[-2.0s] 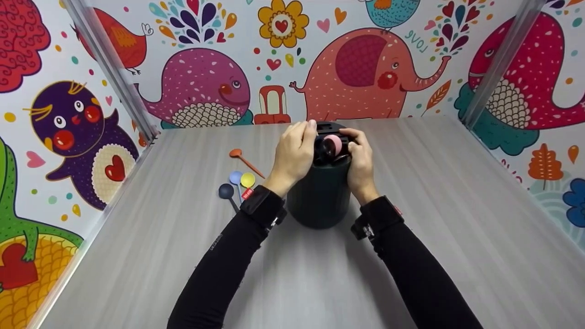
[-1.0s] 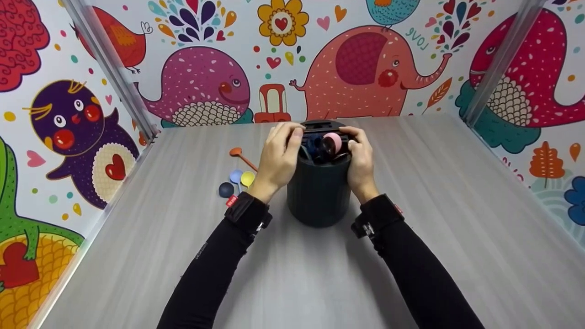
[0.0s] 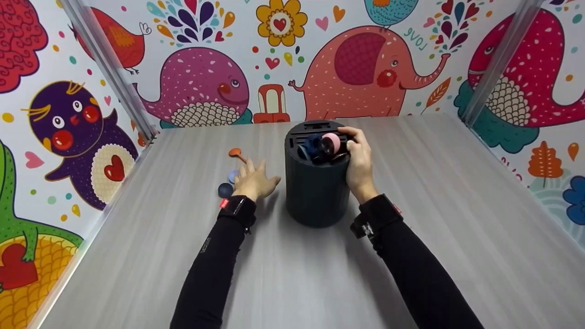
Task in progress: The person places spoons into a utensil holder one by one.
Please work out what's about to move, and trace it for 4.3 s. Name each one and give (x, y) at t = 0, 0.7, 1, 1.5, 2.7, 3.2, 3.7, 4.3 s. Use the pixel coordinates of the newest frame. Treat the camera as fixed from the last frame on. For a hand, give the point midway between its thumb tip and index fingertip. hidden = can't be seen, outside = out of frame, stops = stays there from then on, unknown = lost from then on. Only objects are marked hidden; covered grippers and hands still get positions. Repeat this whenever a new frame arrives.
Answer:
yellow spoon: hidden hidden (259, 215) (256, 225) hidden (270, 198) (271, 168) (284, 157)
left hand: (272, 170) (260, 186) (255, 186) (259, 187) (269, 165) (271, 147) (260, 119) (269, 100)

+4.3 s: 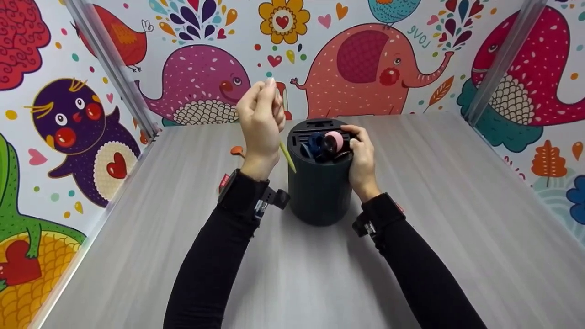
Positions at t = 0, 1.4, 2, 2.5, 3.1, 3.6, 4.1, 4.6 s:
yellow spoon: (286, 154) (298, 137) hidden hidden hidden hidden hidden hidden
left hand: (272, 98) (291, 86) (303, 108) (306, 120) (309, 130) (309, 136) (310, 139) (311, 141)

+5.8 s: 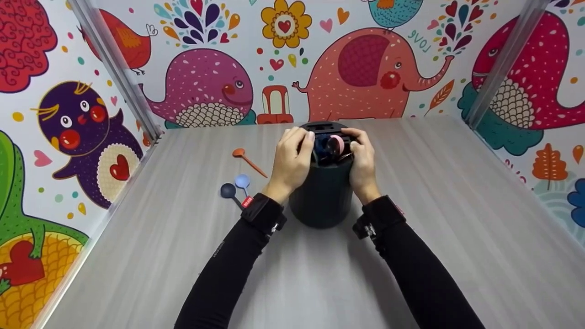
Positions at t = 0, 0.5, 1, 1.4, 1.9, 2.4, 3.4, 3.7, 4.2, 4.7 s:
dark navy spoon: (232, 196) (232, 196) (232, 196) (232, 196) (243, 207) (245, 211) (236, 219) (246, 202) (245, 199) (259, 171)
left hand: (312, 144) (299, 148) (259, 157) (228, 170) (228, 188) (231, 197) (246, 186) (257, 164) (252, 151) (258, 134)

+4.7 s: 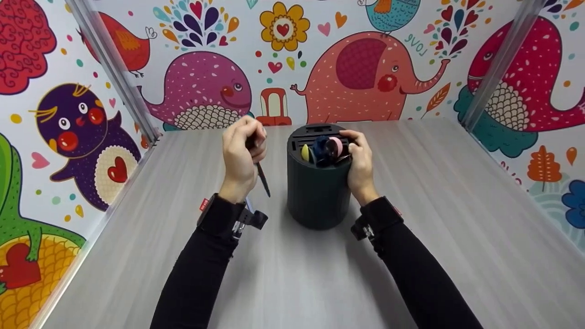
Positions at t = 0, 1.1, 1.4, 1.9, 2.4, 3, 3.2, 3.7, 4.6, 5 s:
dark navy spoon: (261, 172) (287, 127) (291, 128) (298, 133) hidden hidden hidden hidden hidden hidden
left hand: (258, 136) (271, 89) (276, 92) (291, 99) (308, 116) (320, 133) (321, 137) stops

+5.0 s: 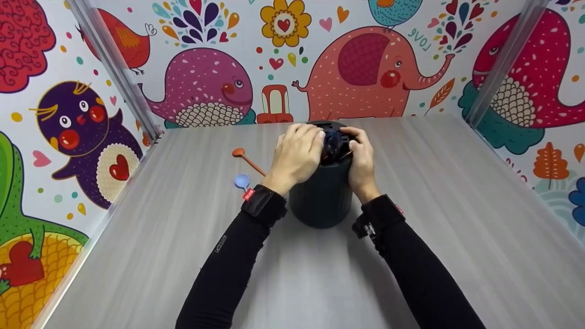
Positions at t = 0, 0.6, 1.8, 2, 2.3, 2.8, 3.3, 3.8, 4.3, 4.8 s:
light blue spoon: (242, 183) (242, 183) (242, 183) (242, 183) (242, 183) (255, 216) (258, 210) (264, 202) (271, 190) (275, 172)
left hand: (322, 137) (322, 137) (255, 151) (251, 159) (246, 172) (251, 185) (257, 193) (280, 173) (282, 147) (282, 123)

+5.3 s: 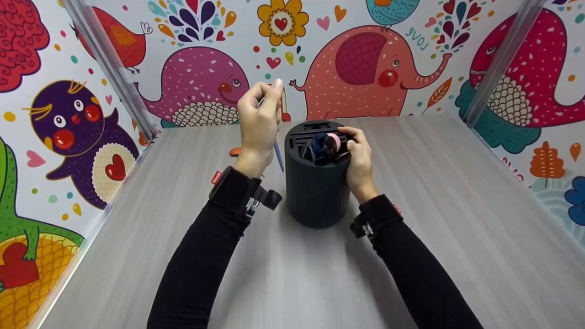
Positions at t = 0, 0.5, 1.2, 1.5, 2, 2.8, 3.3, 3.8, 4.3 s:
light blue spoon: (277, 152) (283, 140) (293, 134) (297, 142) hidden hidden hidden hidden hidden
left hand: (277, 98) (274, 79) (281, 87) (289, 100) (307, 124) (316, 138) (315, 139) stops

